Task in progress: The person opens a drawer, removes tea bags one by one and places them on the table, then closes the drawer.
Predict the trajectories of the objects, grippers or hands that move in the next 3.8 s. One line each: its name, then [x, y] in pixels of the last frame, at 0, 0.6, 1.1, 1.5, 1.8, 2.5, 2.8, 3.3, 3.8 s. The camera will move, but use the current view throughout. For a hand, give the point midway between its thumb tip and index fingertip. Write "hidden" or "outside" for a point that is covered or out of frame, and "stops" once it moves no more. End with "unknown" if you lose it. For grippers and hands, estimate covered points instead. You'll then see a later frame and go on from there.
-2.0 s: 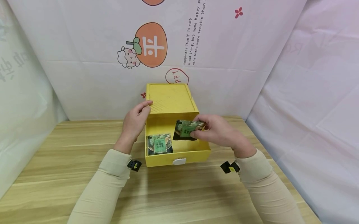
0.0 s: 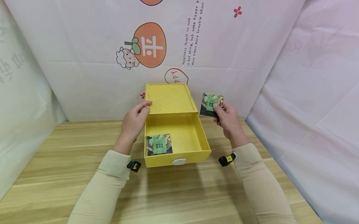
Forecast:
green and black tea bag: [211, 105] [207, 110] [204, 112] [203, 114] [202, 117] [204, 124] [204, 126] [204, 127] [205, 129]
right hand: [218, 107] [213, 112] [211, 116] [208, 119] [206, 123] [206, 131] [207, 135] [207, 135] [211, 138]

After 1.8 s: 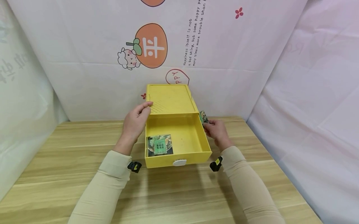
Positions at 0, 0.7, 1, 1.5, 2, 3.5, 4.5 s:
green and black tea bag: [203, 118] [205, 124] [205, 127] [205, 128] [205, 130] [205, 130] [206, 133]
right hand: [207, 124] [207, 131] [208, 136] [208, 135] [211, 139] [209, 137] [207, 107]

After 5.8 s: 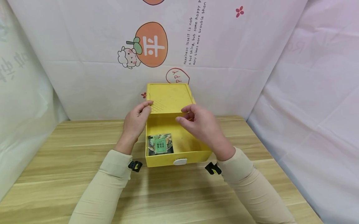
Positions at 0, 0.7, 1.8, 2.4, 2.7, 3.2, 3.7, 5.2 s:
right hand: [183, 117] [173, 130] [169, 133] [170, 131] [171, 129] [171, 127] [171, 129] [166, 141]

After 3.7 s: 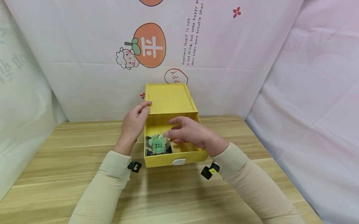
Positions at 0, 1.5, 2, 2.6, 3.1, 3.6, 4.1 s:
green and black tea bag: [159, 145] [157, 145] [160, 144] [164, 140] [167, 135] [168, 133] [172, 123]
right hand: [170, 129] [165, 141] [165, 141] [169, 138] [172, 129] [174, 128] [182, 123]

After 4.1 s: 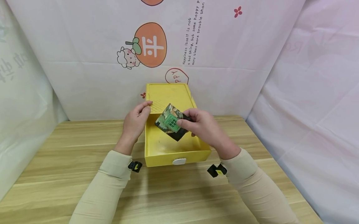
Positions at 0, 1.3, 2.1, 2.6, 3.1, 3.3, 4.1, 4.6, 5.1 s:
green and black tea bag: [173, 123] [204, 95] [210, 99] [213, 104] [215, 111] [216, 114] [215, 122] [216, 127] [216, 129]
right hand: [182, 123] [213, 99] [218, 103] [221, 107] [223, 113] [224, 117] [223, 125] [224, 128] [225, 130]

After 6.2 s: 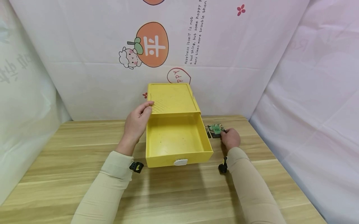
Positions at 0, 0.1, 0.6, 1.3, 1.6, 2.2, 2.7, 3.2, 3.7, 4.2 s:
right hand: [228, 132] [227, 133] [227, 133] [229, 133] [229, 132] [230, 131] [231, 127] [230, 117] [227, 109] [221, 106]

